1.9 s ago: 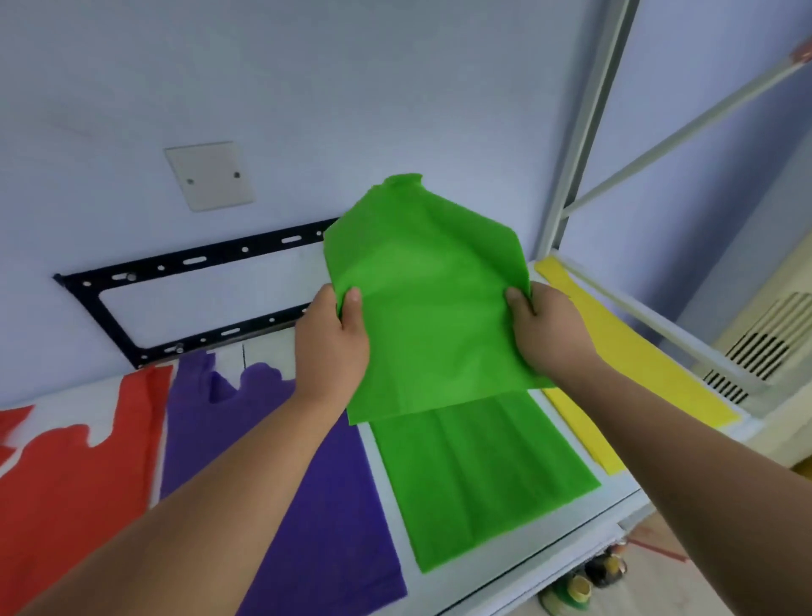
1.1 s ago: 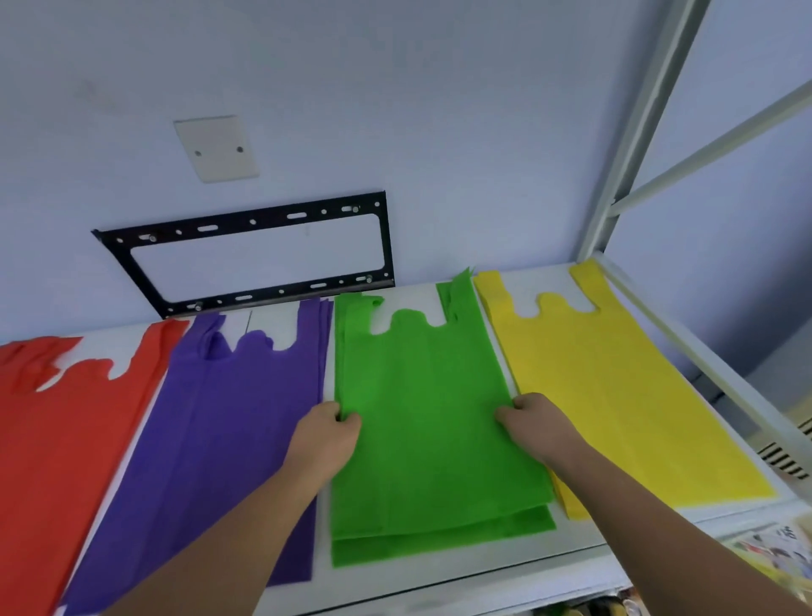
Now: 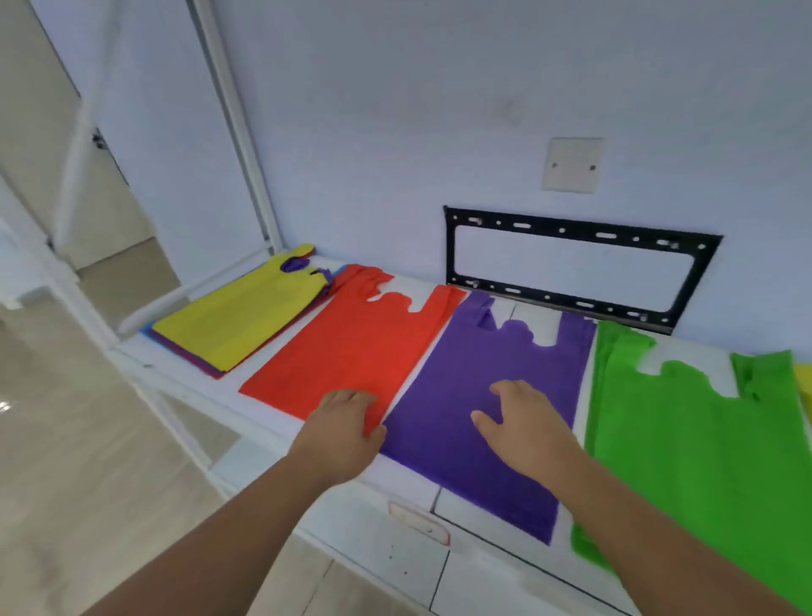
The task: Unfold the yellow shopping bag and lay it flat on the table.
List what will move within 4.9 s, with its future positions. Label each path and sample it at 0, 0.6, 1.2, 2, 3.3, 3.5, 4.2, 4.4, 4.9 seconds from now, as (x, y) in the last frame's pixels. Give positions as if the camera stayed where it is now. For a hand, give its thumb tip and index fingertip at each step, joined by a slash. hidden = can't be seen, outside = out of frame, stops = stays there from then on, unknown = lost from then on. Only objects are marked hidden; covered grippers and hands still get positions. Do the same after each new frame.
yellow shopping bag: (241, 311) (241, 311) (241, 311) (224, 300) (303, 335) (358, 384) (671, 509) (777, 485) outside
left hand: (382, 423)/(374, 395) (197, 377)/(201, 350) (210, 370)/(235, 337) (196, 331)/(205, 327) (279, 315)/(269, 330) (340, 351)/(323, 367) (593, 437)/(560, 454) (675, 418)/(638, 438) outside
right hand: (474, 409)/(494, 384) (261, 371)/(292, 359) (268, 336)/(284, 330) (240, 320)/(241, 337) (338, 393)/(314, 417) (401, 472)/(373, 503) outside outside outside

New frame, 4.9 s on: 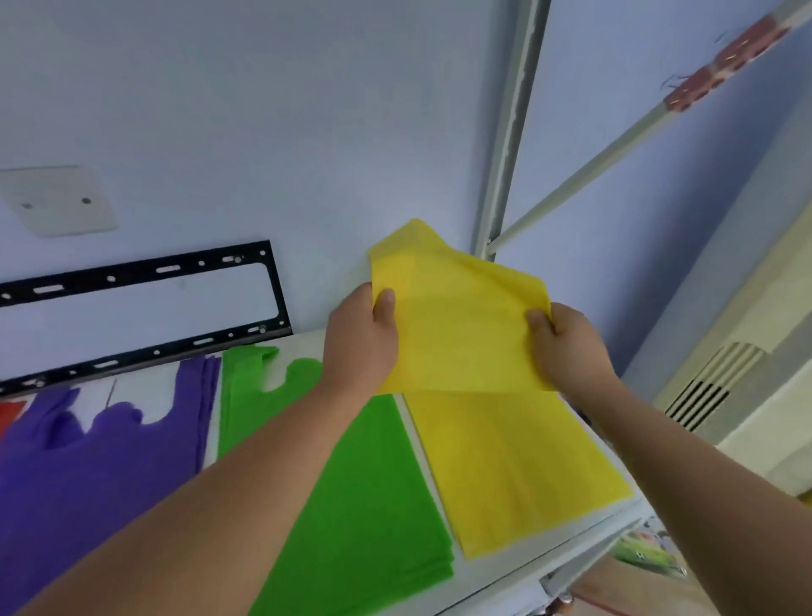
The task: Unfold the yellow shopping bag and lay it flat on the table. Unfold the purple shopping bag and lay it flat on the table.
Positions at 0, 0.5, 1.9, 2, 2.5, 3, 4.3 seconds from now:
yellow shopping bag: (459, 324) (525, 412) (336, 481) stops
left hand: (386, 287)/(385, 319) (448, 436)/(455, 455) outside outside unknown
right hand: (535, 309)/(542, 339) (564, 409)/(583, 416) outside/(161, 596) outside outside outside outside

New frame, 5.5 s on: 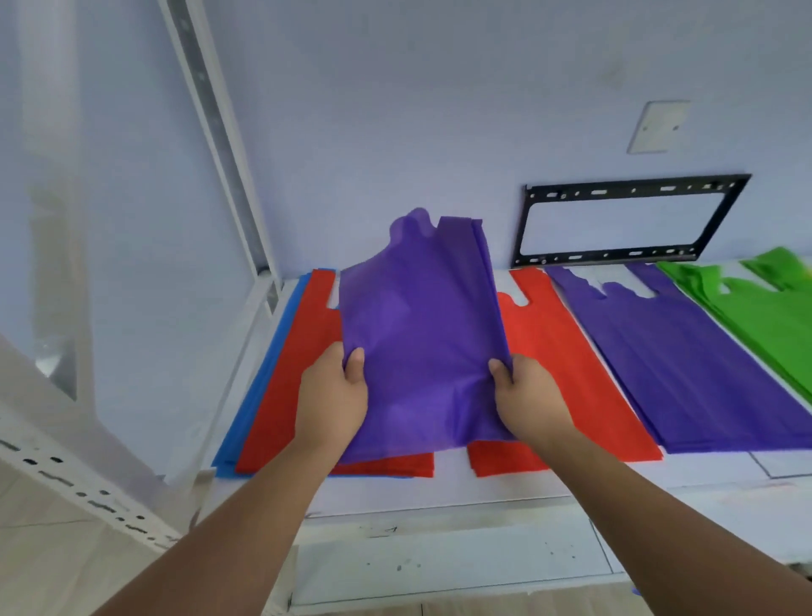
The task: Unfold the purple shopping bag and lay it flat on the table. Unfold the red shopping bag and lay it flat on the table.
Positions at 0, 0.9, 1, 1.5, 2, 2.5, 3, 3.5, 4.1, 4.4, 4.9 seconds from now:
purple shopping bag: (422, 343) (685, 331) (691, 310) (665, 356) (667, 373) (663, 376) (667, 357) stops
red shopping bag: (292, 387) (292, 387) (292, 387) (292, 387) (292, 387) (292, 387) (292, 387) (292, 387) (348, 373) (346, 369) (354, 377)
left hand: (353, 348)/(350, 372) (656, 314)/(650, 344) (664, 289)/(659, 317) (639, 337)/(638, 363) (628, 355)/(633, 362) (634, 353)/(642, 364) (606, 389)/(560, 363) (470, 445)/(414, 406) (399, 429)/(383, 418) (380, 408)/(369, 428) (404, 464)/(399, 476)
right hand: (497, 359)/(503, 382) (794, 341)/(790, 365) (793, 314)/(783, 336) (757, 357)/(756, 372) (764, 367)/(754, 378) (763, 359)/(769, 379) (691, 362)/(679, 336) (537, 389)/(529, 358) (441, 416)/(437, 432) (432, 410)/(436, 429) (398, 394)/(391, 394)

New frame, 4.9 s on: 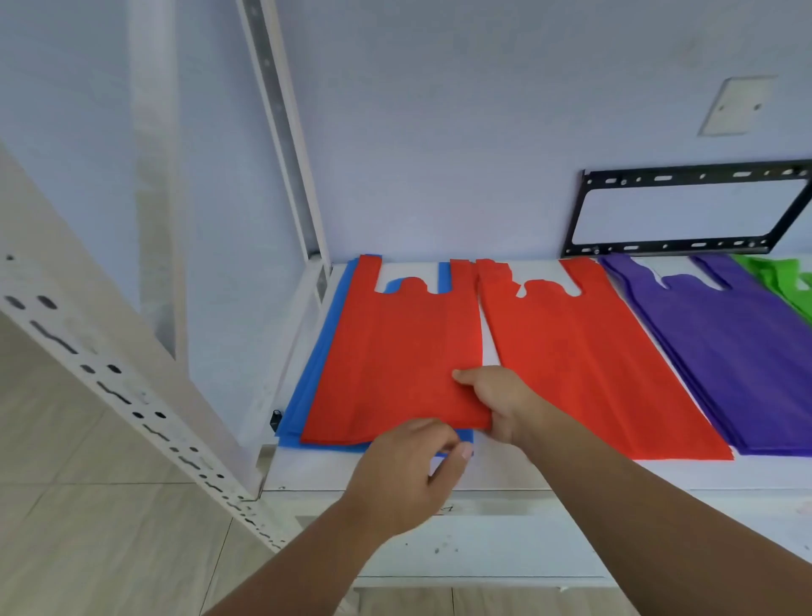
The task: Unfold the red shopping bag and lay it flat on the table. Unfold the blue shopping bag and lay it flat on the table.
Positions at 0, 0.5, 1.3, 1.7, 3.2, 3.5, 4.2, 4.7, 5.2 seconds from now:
red shopping bag: (400, 362) (438, 401) (575, 292) (579, 373) (591, 365) stops
blue shopping bag: (311, 375) (311, 375) (311, 375) (311, 375) (402, 385) (411, 391) (429, 384) (421, 391) (423, 385)
left hand: (465, 444)/(458, 456) (390, 390)/(394, 406) (528, 285)/(524, 309) (545, 367)/(534, 374) (354, 389)/(334, 386) (363, 381)/(356, 377) (362, 326)/(353, 346) (390, 276)/(347, 266) (378, 271)/(348, 253)
right hand: (452, 378)/(443, 378) (497, 405)/(503, 407) (685, 305)/(676, 326) (682, 380)/(692, 390) (460, 354)/(486, 362) (455, 352)/(458, 355) (473, 307)/(475, 323) (439, 274)/(471, 262) (446, 272)/(470, 252)

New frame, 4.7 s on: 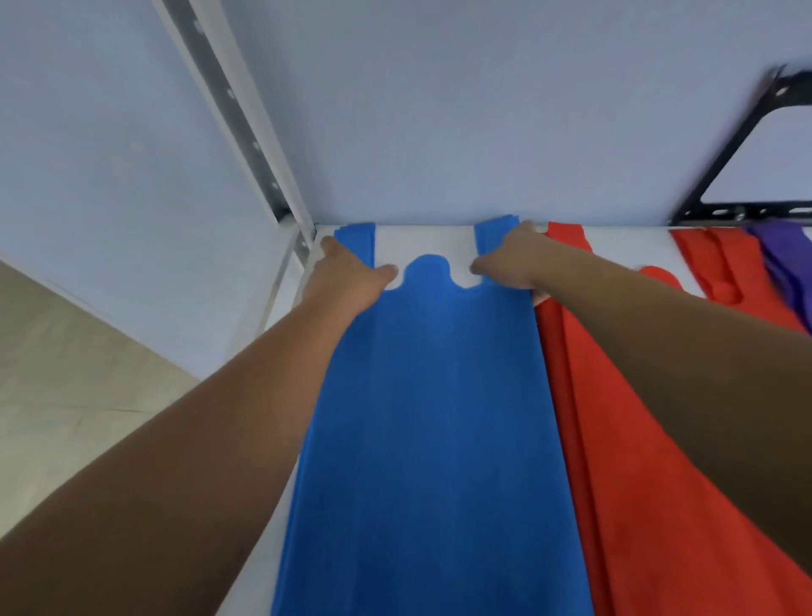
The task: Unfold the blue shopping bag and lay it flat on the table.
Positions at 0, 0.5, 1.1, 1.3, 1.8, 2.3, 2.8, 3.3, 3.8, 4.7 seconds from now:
purple shopping bag: (789, 267) (789, 267) (789, 267) (789, 267) (789, 267) (789, 267) (789, 267) (789, 267) (789, 267) outside
red shopping bag: (672, 470) (672, 470) (672, 470) (672, 470) (672, 470) (672, 470) (672, 470) (660, 443) (653, 448) (653, 448)
left hand: (393, 264)/(331, 241) (378, 249)/(334, 217) (453, 514)/(412, 414) (458, 536)/(408, 421) outside/(349, 515) (621, 601)/(593, 509) (642, 394)/(587, 346) (659, 273)/(625, 266) (561, 289)/(532, 252) outside
right hand: (470, 265)/(525, 239) (483, 259)/(524, 220) (512, 418)/(495, 399) (506, 448)/(498, 411) (504, 561)/(536, 466) (685, 540)/(680, 519) (780, 476)/(763, 411) (745, 480)/(739, 412) (748, 477)/(740, 409) outside

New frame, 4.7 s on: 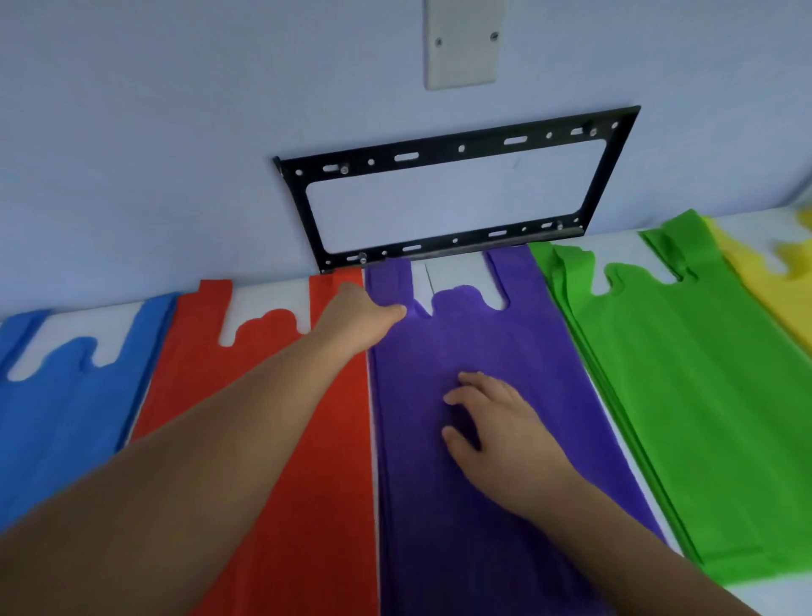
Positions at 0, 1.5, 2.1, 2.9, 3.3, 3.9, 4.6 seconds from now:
green shopping bag: (704, 400) (720, 386) (714, 392) outside outside stops
yellow shopping bag: (780, 286) (780, 286) (780, 286) (780, 286) (780, 286) outside outside
purple shopping bag: (488, 438) outside stops
left hand: (405, 305)/(374, 317) (612, 257)/(581, 274) (654, 286)/(630, 256) (705, 248)/(679, 251) (799, 248)/(745, 233) (796, 291)/(746, 254) outside
right hand: (447, 429)/(444, 396) (693, 379)/(674, 350) (714, 376)/(683, 346) (792, 366)/(755, 320) outside outside outside

